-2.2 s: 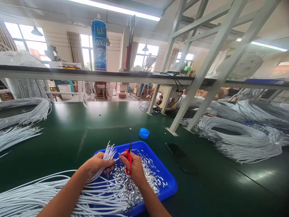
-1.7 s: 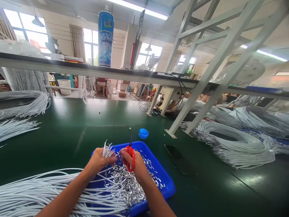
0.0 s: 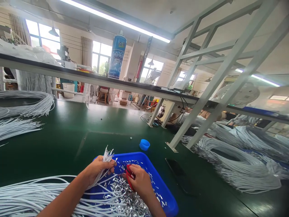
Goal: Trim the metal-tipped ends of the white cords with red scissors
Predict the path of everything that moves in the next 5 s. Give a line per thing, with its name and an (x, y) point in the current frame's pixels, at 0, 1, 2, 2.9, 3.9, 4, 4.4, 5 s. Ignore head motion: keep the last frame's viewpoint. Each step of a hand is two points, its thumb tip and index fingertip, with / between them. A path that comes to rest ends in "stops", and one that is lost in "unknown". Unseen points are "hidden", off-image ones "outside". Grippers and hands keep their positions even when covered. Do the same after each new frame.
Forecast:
red-handled scissors: (129, 173) (126, 168) (121, 173) (120, 176) (133, 166) (132, 169) (125, 175) (124, 176)
left hand: (117, 162)/(114, 169) (118, 170)/(115, 169) (115, 163)/(112, 163) (115, 162)/(112, 164) (117, 169)/(116, 164) (116, 164)/(116, 161) stops
right hand: (121, 173)/(128, 179) (123, 159)/(122, 170) (116, 168)/(117, 172) (114, 173)/(121, 183) (126, 158)/(123, 166) (125, 160)/(123, 168) (120, 169)/(124, 176) (120, 174)/(130, 183)

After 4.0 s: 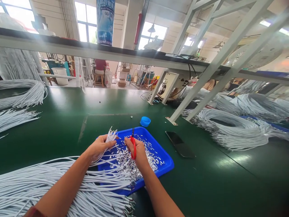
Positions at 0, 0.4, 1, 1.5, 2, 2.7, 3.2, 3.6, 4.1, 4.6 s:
red-handled scissors: (133, 145) (128, 150) (126, 151) (132, 145) (141, 142) (128, 151) (128, 151) (126, 150) (123, 149) (129, 148)
left hand: (117, 142)/(118, 140) (118, 142)/(115, 138) (118, 141)/(115, 140) (119, 142)/(117, 144) (121, 147)/(118, 147) (117, 139)/(115, 139) (119, 141)/(116, 139) (118, 140)/(117, 142) (121, 146)/(116, 150) (117, 143)/(115, 140)
right hand: (126, 138)/(125, 144) (122, 146)/(126, 151) (122, 150)/(132, 156) (124, 142)/(123, 145) (136, 135)/(136, 144) (122, 147)/(130, 155) (122, 148)/(132, 157) (120, 150)/(123, 152) (125, 144)/(126, 151) (122, 144)/(123, 146)

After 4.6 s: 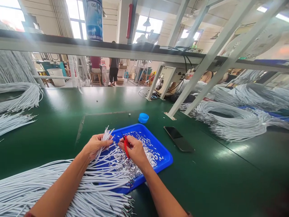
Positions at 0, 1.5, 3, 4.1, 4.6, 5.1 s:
left hand: (114, 142)/(112, 139) (118, 145)/(115, 148) (119, 145)/(118, 142) (115, 138)/(114, 142) (119, 144)/(115, 148) (120, 146)/(119, 142)
right hand: (119, 143)/(121, 145) (118, 143)/(117, 145) (122, 141)/(121, 143) (118, 148)/(125, 153) (122, 141)/(124, 147) (122, 142)/(122, 144)

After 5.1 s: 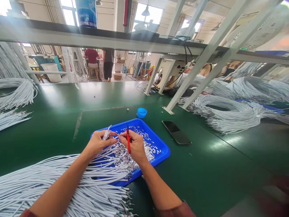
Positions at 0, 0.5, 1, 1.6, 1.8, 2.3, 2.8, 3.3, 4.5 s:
red-handled scissors: (128, 140) (123, 142) (123, 144) (121, 141) (129, 139) (121, 143) (120, 140) (118, 142) (119, 147)
bunch of white cords: (104, 138) (101, 135) (102, 136) (106, 139) (105, 139) (100, 141) (103, 139) (98, 134) (99, 139)
left hand: (118, 141)/(116, 137) (112, 134)/(112, 133) (114, 136)/(112, 141) (118, 141)/(114, 145) (118, 141)/(116, 142) (106, 144)/(109, 140) (111, 141)/(110, 141) (108, 132)/(107, 134) (109, 138)/(108, 142)
right hand: (119, 137)/(119, 139) (117, 140)/(128, 146) (117, 141)/(129, 148) (118, 138)/(118, 142) (123, 132)/(122, 140) (114, 138)/(113, 137) (113, 137)/(113, 137) (111, 142)/(115, 145) (112, 144)/(124, 150)

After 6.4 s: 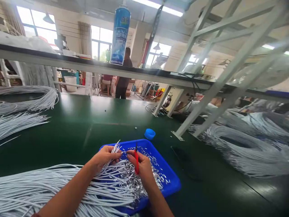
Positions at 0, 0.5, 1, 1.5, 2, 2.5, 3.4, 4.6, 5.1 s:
red-handled scissors: (136, 160) (130, 162) (130, 162) (130, 163) (135, 161) (127, 162) (135, 161) (132, 163) (130, 163)
bunch of white cords: (112, 154) (109, 149) (111, 150) (111, 150) (112, 152) (112, 153) (113, 155) (110, 153) (111, 156)
left hand: (123, 153)/(121, 154) (121, 146)/(119, 150) (123, 149)/(121, 148) (122, 150)/(121, 152) (123, 151)/(122, 154) unknown
right hand: (128, 154)/(127, 153) (126, 157)/(130, 165) (125, 159)/(132, 168) (125, 159)/(134, 169) (127, 157)/(127, 158) (129, 156)/(131, 163) (127, 155)/(126, 158) (125, 163)/(129, 168) unknown

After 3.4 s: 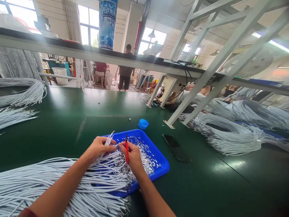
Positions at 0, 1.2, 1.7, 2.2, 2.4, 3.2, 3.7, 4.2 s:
red-handled scissors: (127, 150) (124, 152) (123, 152) (121, 153) (138, 147) (129, 149) (124, 152) (124, 153)
left hand: (117, 147)/(116, 145) (114, 140)/(112, 146) unknown
right hand: (120, 145)/(119, 148) (118, 153)/(122, 156) unknown

